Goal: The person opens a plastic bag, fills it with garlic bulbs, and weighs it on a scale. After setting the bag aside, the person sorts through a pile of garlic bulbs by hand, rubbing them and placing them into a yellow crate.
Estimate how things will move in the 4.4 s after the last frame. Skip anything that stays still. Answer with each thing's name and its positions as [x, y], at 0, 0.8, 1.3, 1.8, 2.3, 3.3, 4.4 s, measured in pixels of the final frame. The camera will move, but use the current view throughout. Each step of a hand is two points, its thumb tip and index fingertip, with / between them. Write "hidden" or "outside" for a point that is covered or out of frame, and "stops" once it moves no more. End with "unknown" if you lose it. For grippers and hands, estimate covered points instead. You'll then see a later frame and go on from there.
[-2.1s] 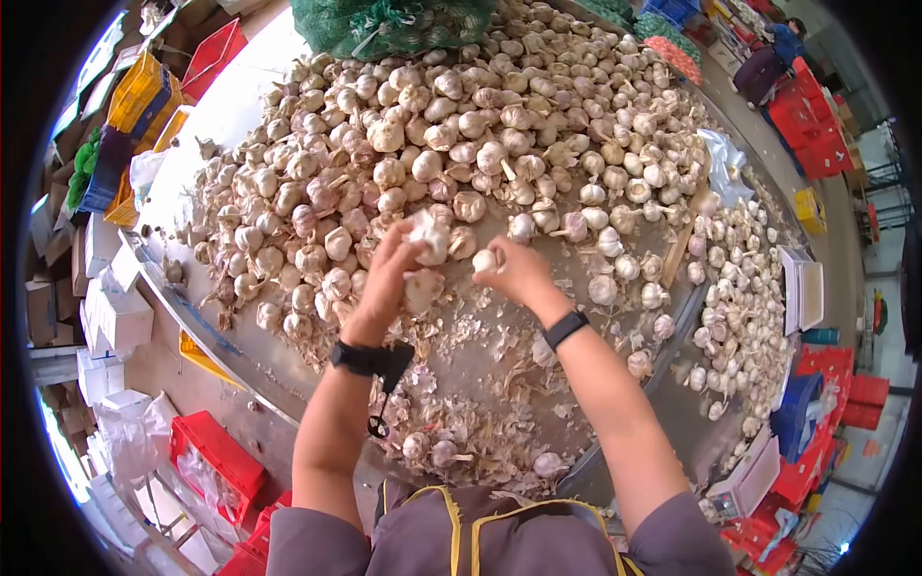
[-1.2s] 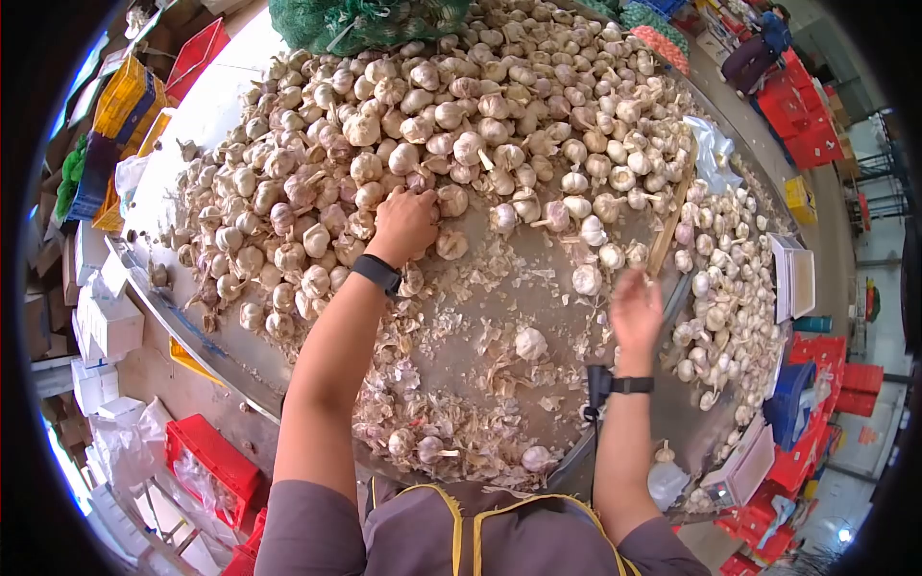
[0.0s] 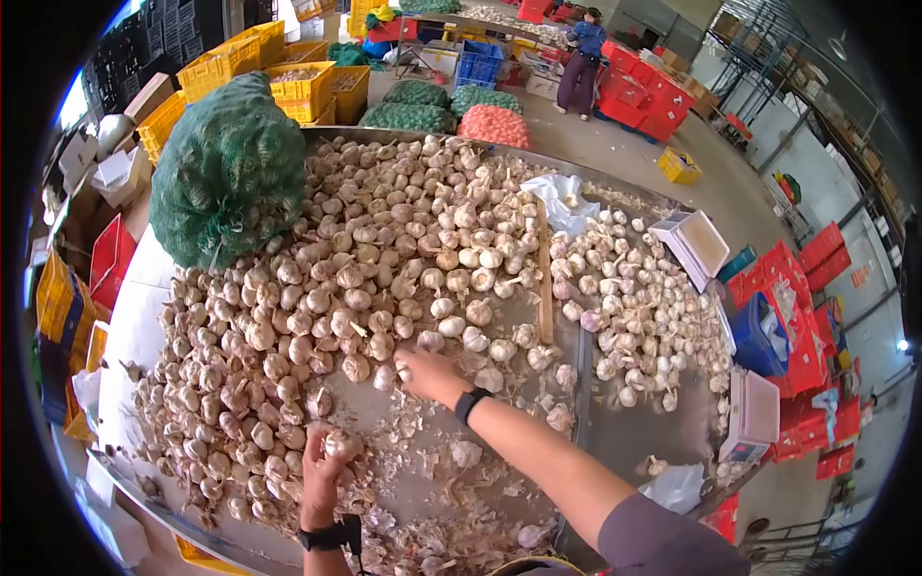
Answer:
white garlic bulb: [385, 377] [620, 392] hidden hidden hidden hidden hidden
white garlic bulb: [503, 350] [503, 350] [503, 350] [499, 350] [530, 433] hidden hidden
pinkish garlic bulb: [429, 343] [429, 343] [438, 334] [439, 378] [538, 421] hidden hidden
left hand: [344, 452]/[337, 431] [412, 399]/[400, 374] [442, 347]/[430, 324] [437, 347]/[444, 349] [541, 442]/[545, 405] [471, 452]/[470, 427] outside/[393, 565]
right hand: [407, 383]/[400, 355] [634, 386]/[610, 368] [481, 391]/[480, 376] [490, 361]/[503, 340] [545, 404]/[519, 408] [634, 334]/[639, 319] [532, 524]/[523, 516]

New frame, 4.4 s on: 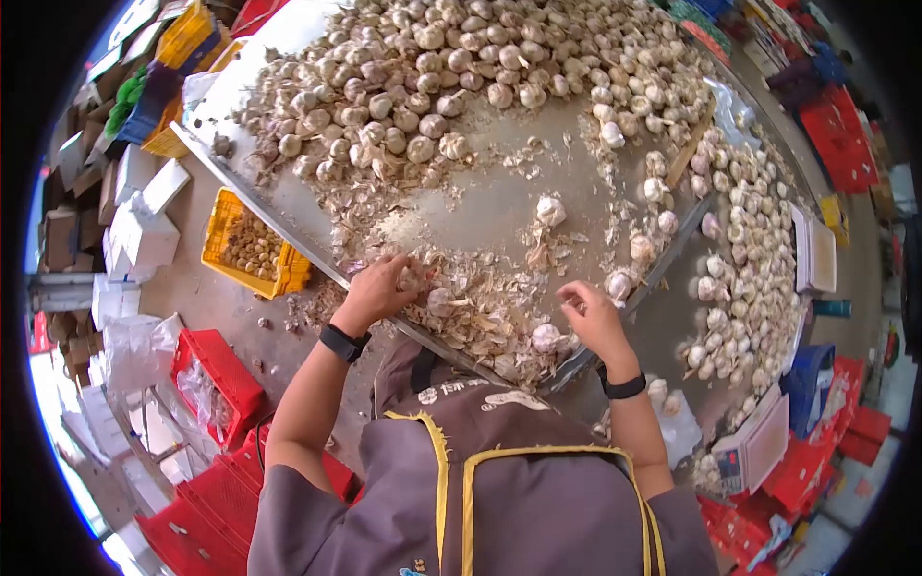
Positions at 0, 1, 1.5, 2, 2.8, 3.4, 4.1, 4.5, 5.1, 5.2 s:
left hand: [409, 292]/[409, 268] [453, 250]/[465, 216] [435, 246]/[464, 192] [276, 70]/[268, 63] [395, 105]/[403, 75] [420, 64]/[424, 35] [396, 108]/[400, 102] [447, 138]/[451, 128] [460, 154]/[469, 125] [485, 203]/[507, 165]
right hand: [565, 308]/[564, 293] [488, 254]/[472, 244] [519, 196]/[486, 180] [754, 307]/[738, 270] [419, 53]/[425, 27] [521, 126]/[531, 110] [547, 159]/[558, 150] [504, 142]/[517, 134] [508, 154]/[469, 159] [514, 192]/[478, 183]

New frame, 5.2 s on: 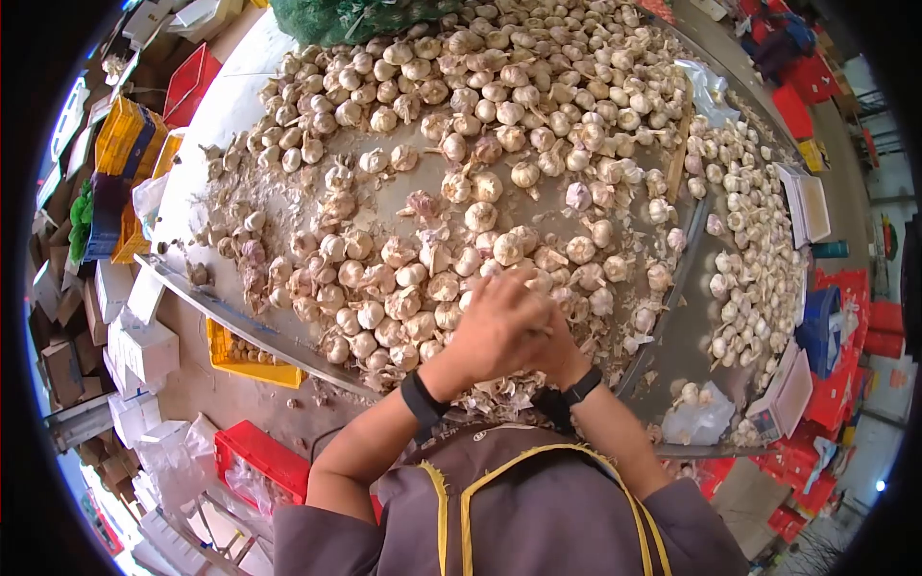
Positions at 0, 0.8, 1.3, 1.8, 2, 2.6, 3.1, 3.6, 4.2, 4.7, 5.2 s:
white garlic bulb: hidden hidden [532, 282] [539, 276] [532, 301] hidden hidden hidden hidden hidden hidden
white garlic bulb: hidden hidden hidden hidden hidden hidden hidden [466, 295] [466, 342] [691, 315] hidden
left hand: [535, 332]/[550, 291] [418, 283]/[413, 273] [389, 227]/[413, 235] [424, 261]/[421, 238] [472, 289]/[463, 253] [457, 294]/[451, 271] [460, 282]/[460, 284] [473, 303]/[465, 300] [474, 357]/[470, 322] [354, 344]/[357, 322] [346, 315]/[338, 295]
right hand: [549, 292]/[507, 287] [518, 252]/[522, 226] [584, 258]/[568, 244] [535, 290]/[540, 262] [553, 286]/[520, 292] [730, 326]/[719, 297] [584, 300]/[582, 283] [523, 313]/[529, 290] [534, 306]/[506, 309] [709, 330]/[692, 295] [541, 306]/[547, 288]

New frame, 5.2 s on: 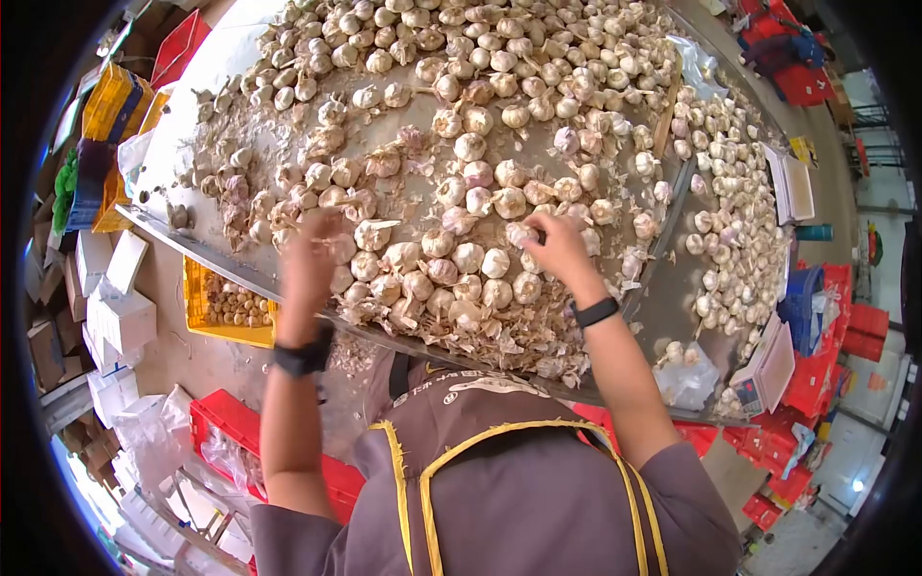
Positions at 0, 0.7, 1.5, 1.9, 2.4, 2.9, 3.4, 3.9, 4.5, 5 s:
white garlic bulb: [496, 262] [495, 263] [509, 307] [655, 290] hidden hidden hidden hidden hidden hidden
white garlic bulb: hidden hidden hidden [540, 298] [537, 300] [574, 253] hidden hidden hidden hidden
left hand: [329, 235]/[322, 215] [462, 268]/[446, 266] [499, 302]/[495, 272] [514, 287]/[511, 255] [479, 248]/[471, 232] [470, 291]/[471, 270] [432, 253]/[453, 233] [572, 332]/[598, 299] [551, 260]/[571, 240] [236, 273]/[211, 258]
right hand: [528, 238]/[535, 221] [499, 274]/[498, 255] [523, 272]/[485, 287] [687, 295]/[656, 264] [535, 301]/[533, 281] [585, 248]/[564, 236] [521, 277]/[530, 248] [575, 288]/[541, 277] [616, 231]/[611, 220] [511, 242]/[516, 216]

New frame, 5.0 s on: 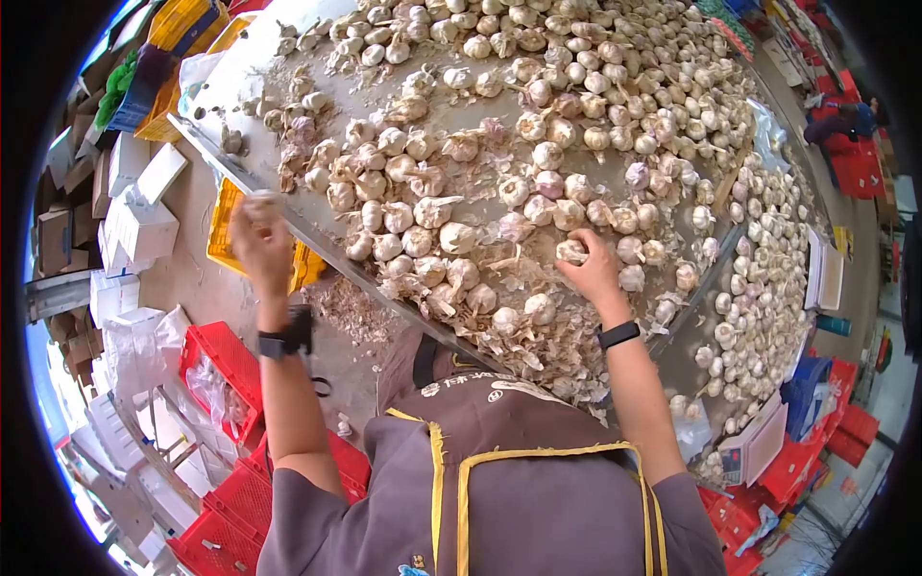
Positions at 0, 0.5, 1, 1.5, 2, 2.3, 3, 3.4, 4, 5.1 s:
white garlic bulb: [572, 252] [564, 237] [513, 222] [488, 219] [464, 217] [432, 198] [557, 275] [749, 380] hidden hidden
white garlic bulb: hidden hidden [386, 212] [386, 212] [385, 202] [330, 203] [574, 292] [754, 387] hidden hidden
left hand: [286, 213]/[265, 191] [440, 220]/[440, 192] [308, 208]/[300, 195] [377, 205]/[372, 194] [391, 211]/[386, 195] [333, 207]/[348, 185] [552, 332]/[583, 296] [563, 311]/[582, 274] [491, 279]/[501, 241] [398, 255]/[391, 245]
right hand: [566, 259]/[576, 235] [581, 229]/[557, 219] [528, 212]/[508, 213] [464, 254]/[454, 229] [480, 205]/[455, 210] [445, 190]/[419, 185] [593, 274]/[549, 260] [758, 381]/[751, 359] [510, 259]/[503, 238] [442, 283]/[423, 265]

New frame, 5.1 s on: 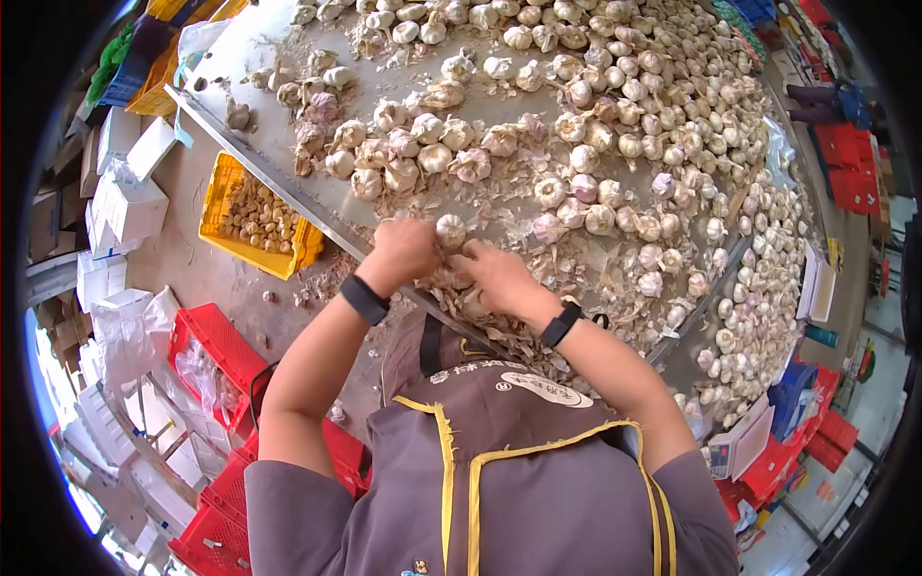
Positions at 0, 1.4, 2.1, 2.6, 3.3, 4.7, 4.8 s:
cream garlic bulb: hidden hidden hidden [550, 317] [618, 299] hidden hidden
left hand: [433, 252]/[425, 242] [478, 252]/[479, 229] [504, 325]/[487, 296] [492, 314]/[482, 289] [576, 262]/[588, 260] [352, 193]/[340, 172] [298, 186]/[280, 168]
right hand: [476, 283]/[458, 264] [616, 317]/[616, 299] [537, 332]/[533, 313] [548, 333]/[546, 310] [644, 282]/[590, 279] [637, 246]/[635, 227] [651, 238]/[652, 220]

